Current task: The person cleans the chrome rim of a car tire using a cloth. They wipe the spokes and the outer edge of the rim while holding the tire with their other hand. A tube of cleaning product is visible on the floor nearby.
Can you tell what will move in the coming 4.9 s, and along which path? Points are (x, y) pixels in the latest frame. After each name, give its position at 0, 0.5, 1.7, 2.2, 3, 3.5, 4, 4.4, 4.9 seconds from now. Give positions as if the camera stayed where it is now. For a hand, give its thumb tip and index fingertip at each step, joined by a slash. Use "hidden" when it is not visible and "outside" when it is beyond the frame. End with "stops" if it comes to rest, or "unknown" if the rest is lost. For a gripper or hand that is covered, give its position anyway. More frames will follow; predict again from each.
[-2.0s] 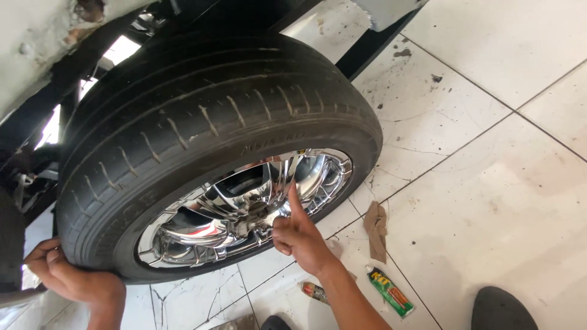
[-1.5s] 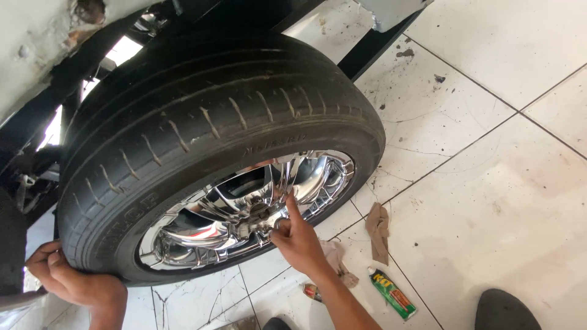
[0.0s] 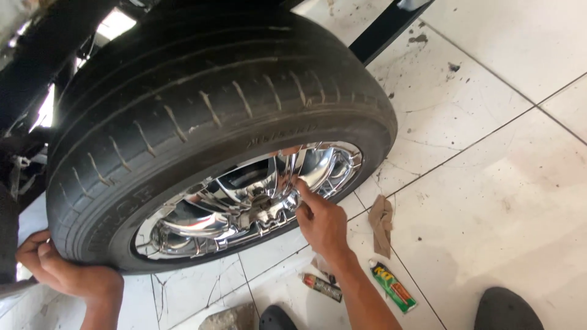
brown cloth: (382, 224) (382, 224) (382, 224) (382, 224) (375, 226) (372, 212) (323, 176) (309, 178) (306, 167)
left hand: (45, 253)/(54, 235) (49, 255)/(56, 235) (52, 259)/(60, 241) (53, 258)/(59, 242) (51, 251)/(58, 237) (48, 254)/(52, 240) (52, 255)/(57, 240) (50, 253)/(55, 240) (59, 249)/(58, 238)
right hand: (301, 205)/(296, 178) (304, 200)/(298, 180) (305, 194)/(298, 177) (297, 185)/(295, 176) (370, 225)/(380, 197) (381, 200)/(378, 202) (322, 188)/(328, 169) (290, 204)/(292, 179) (287, 198)/(287, 171)

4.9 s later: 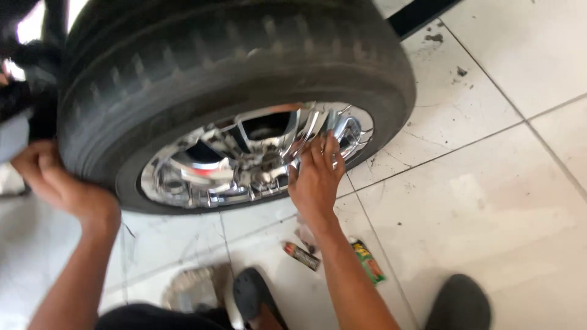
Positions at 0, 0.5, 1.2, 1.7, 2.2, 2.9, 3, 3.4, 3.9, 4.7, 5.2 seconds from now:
brown cloth: (320, 147) (308, 155) (293, 166) (288, 158) (310, 154) (344, 178) (357, 172) (333, 154) (323, 156) stops
left hand: (46, 159)/(45, 147) (43, 136)/(46, 128) (36, 145)/(37, 137) (27, 151)/(30, 144) (39, 155)/(41, 148) (33, 157)/(41, 147) (28, 160)/(37, 146) (31, 161)/(39, 146) (36, 159)/(44, 147) (43, 150)/(51, 143) (40, 152)/(49, 143)
right hand: (292, 173)/(299, 146) (278, 190)/(294, 168) (281, 181)/(293, 160) (282, 183)/(288, 153) (297, 188)/(299, 152) (330, 183)/(334, 171) (336, 180)/(346, 167) (305, 166)/(307, 154) (303, 166)/(310, 163) (298, 170)/(308, 162) (298, 173)/(309, 159)

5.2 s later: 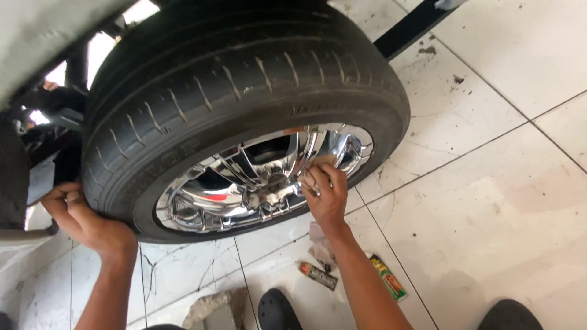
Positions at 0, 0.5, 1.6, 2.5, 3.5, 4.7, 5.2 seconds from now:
brown cloth: (318, 167) (314, 174) (324, 168) (337, 141) (333, 142) hidden hidden
left hand: (73, 199)/(80, 190) (72, 200)/(77, 194) (73, 199)/(82, 194) (67, 199)/(76, 192) (72, 200)/(75, 189) (69, 197)/(68, 192) (74, 193)/(75, 188)
right hand: (304, 184)/(312, 169) (302, 185)/(306, 177) (310, 176)/(311, 167) (332, 153)/(335, 140) (334, 153)/(335, 137) unknown

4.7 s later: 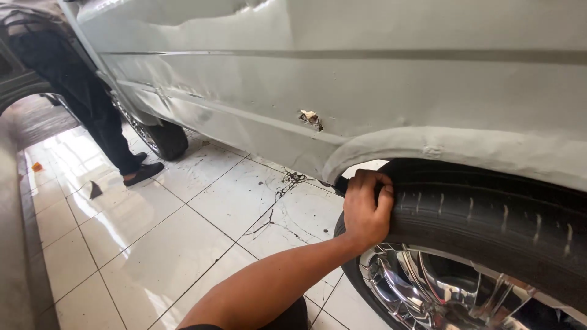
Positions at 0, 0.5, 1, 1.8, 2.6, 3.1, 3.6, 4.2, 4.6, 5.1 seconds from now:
left hand: (387, 189)/(385, 183) (390, 189)/(388, 184) (391, 186)/(391, 181) (373, 185)/(373, 184) (376, 188)/(375, 187) (378, 188)/(378, 186) (379, 189)/(381, 187) (372, 191)/(373, 192) (358, 191)/(360, 183) (378, 192)/(377, 190)

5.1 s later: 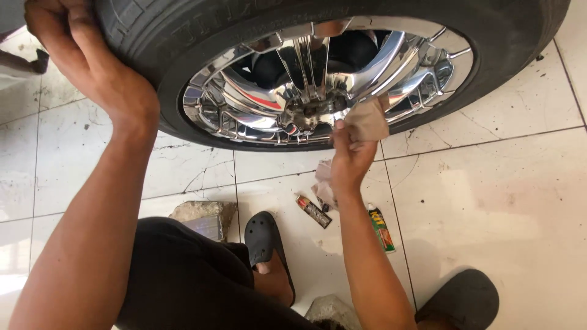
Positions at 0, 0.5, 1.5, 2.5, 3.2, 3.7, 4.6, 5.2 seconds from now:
brown cloth: (367, 120) (389, 111) (366, 129) (382, 129) (368, 131) (366, 136) (416, 133) (358, 129)
left hand: (76, 14)/(85, 14) (71, 15)/(79, 8) (251, 33)/outside (243, 42)/outside (238, 50)/outside (239, 46)/outside (251, 37)/outside (249, 33)/outside
right hand: (337, 124)/(349, 118) (360, 103)/(370, 102) (339, 133)/(349, 133) (362, 130)/(369, 117) (359, 130)/(376, 114) (362, 122)/(375, 111) (411, 122)/(424, 115) (365, 116)/(373, 109)

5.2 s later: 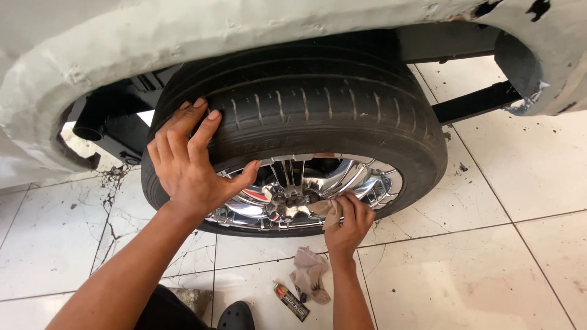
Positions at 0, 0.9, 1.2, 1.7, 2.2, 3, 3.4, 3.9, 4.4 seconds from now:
brown cloth: (328, 210) (327, 211) (328, 212) (328, 213) (325, 214) (329, 221) (334, 211) (336, 213) (341, 205)
right hand: (332, 200)/(338, 196) (332, 204)/(336, 198) (333, 206)/(336, 197) (333, 205)/(338, 198) (331, 206)/(335, 199) (327, 206)/(331, 200) (332, 205)/(342, 192) (328, 204)/(335, 197) (330, 218)/(339, 195)

